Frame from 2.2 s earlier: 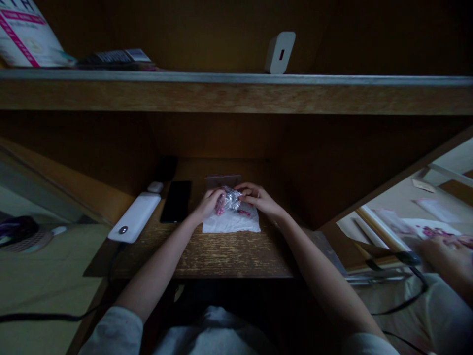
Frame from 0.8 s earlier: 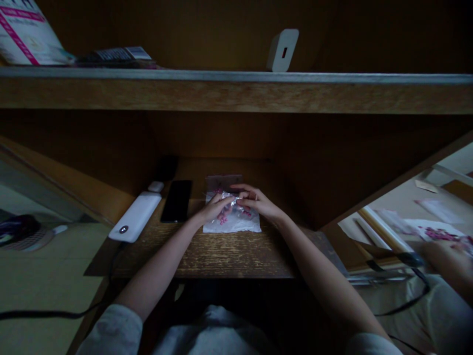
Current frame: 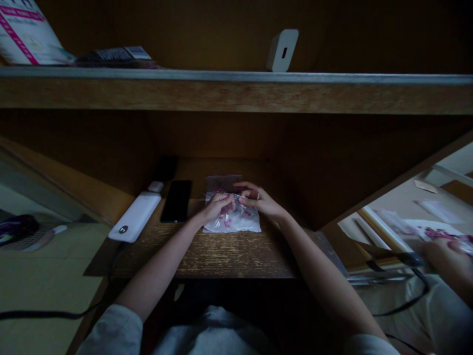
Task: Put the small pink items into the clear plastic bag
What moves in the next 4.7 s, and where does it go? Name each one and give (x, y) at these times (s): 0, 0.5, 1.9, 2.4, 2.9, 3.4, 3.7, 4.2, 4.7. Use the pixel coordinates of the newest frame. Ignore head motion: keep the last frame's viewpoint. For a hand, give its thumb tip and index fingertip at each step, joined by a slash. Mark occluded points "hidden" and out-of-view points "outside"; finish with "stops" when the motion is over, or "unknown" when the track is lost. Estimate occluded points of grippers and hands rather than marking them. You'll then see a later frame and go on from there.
clear plastic bag with pink items: (228, 211) (226, 191) (233, 184) stops
clear plastic zip bag: hidden hidden hidden hidden (203, 207) (217, 210) (219, 214) (220, 215) (223, 212)
left hand: (234, 194)/(233, 208) (219, 181)/(223, 185) (217, 203)/(202, 192) (216, 206)/(204, 194) (213, 202)/(210, 199) (224, 202)/(225, 202) (227, 208)/(228, 208) (230, 203)/(224, 203) (230, 203)/(230, 206)
right hand: (240, 200)/(233, 185) (235, 193)/(237, 179) (242, 188)/(240, 184) (243, 188)/(240, 184) (240, 191)/(237, 190) (232, 202)/(229, 203) (233, 208)/(231, 210) (232, 206)/(233, 215) (231, 207)/(230, 214)

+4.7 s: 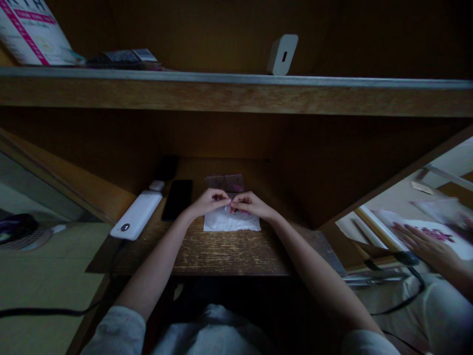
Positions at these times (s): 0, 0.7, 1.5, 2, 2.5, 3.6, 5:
clear plastic zip bag: (223, 211) (226, 210) (229, 204) stops
left hand: (231, 202)/(231, 204) (232, 201)/(232, 205) (241, 215)/(235, 191) (239, 214)/(233, 196) (238, 210)/(233, 196) (237, 209)/(229, 195) (238, 212)/(229, 199)
right hand: (231, 206)/(231, 212) (233, 208)/(234, 211) (233, 200)/(237, 206) (232, 206)/(231, 205) (234, 204)/(228, 200) (249, 218)/(250, 216) (249, 213)/(250, 211)

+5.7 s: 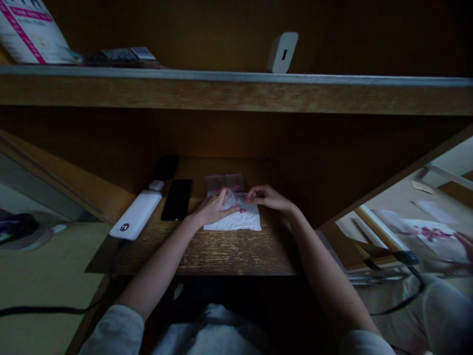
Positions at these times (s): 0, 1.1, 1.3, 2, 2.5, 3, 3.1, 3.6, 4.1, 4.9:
clear plastic zip bag: (229, 201) (219, 188) (211, 182) (230, 202) (230, 203) (228, 197) stops
small pink item: (242, 210) (243, 210) (243, 210) (246, 198) (238, 198) hidden hidden hidden hidden hidden
left hand: (237, 208)/(232, 196) (230, 190)/(221, 181) (216, 179)/(215, 176) (240, 208)/(235, 196) (240, 209)/(235, 195) (235, 201)/(229, 190) stops
right hand: (247, 203)/(247, 202) (245, 213)/(245, 211) (245, 215)/(246, 214) (246, 203)/(245, 203) (238, 202)/(238, 203) (243, 206)/(242, 206) (243, 209)/(242, 209) (242, 214)/(242, 212) (243, 199)/(243, 198) (241, 203)/(240, 203)

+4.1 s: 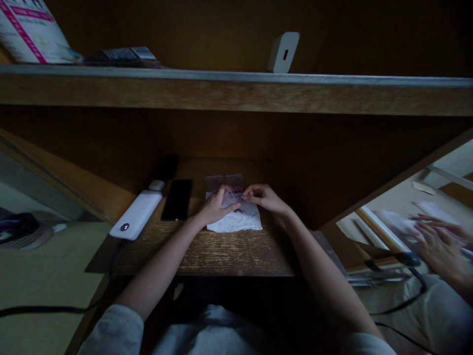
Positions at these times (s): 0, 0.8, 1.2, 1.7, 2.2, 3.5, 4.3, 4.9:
right hand: (244, 199)/(243, 199) (241, 203)/(240, 203) (244, 213)/(243, 212) (244, 216)/(243, 215) (243, 210)/(242, 210) (243, 205)/(243, 201) (242, 213)/(240, 213) (244, 203)/(243, 203)

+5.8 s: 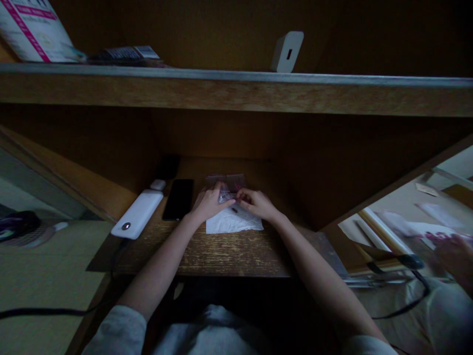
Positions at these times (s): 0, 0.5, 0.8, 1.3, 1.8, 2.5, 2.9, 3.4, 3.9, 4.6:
clear plastic zip bag: (225, 195) (220, 187) (222, 188) (223, 189) (225, 191) (227, 195) (227, 207) stops
left hand: (234, 202)/(225, 188) (230, 190)/(220, 179) (231, 192)/(221, 181) (233, 194)/(223, 182) (235, 197)/(224, 183) (239, 206)/(230, 187) (233, 196)/(228, 185) (231, 197)/(223, 187) (232, 193)/(227, 184) (228, 188)/(223, 181)
right hand: (238, 202)/(237, 201) (233, 212)/(229, 208) (234, 212)/(228, 206) (238, 206)/(234, 205) (244, 204)/(243, 201) (236, 197)/(238, 206) (239, 198)/(237, 205) (235, 200)/(238, 208) stops

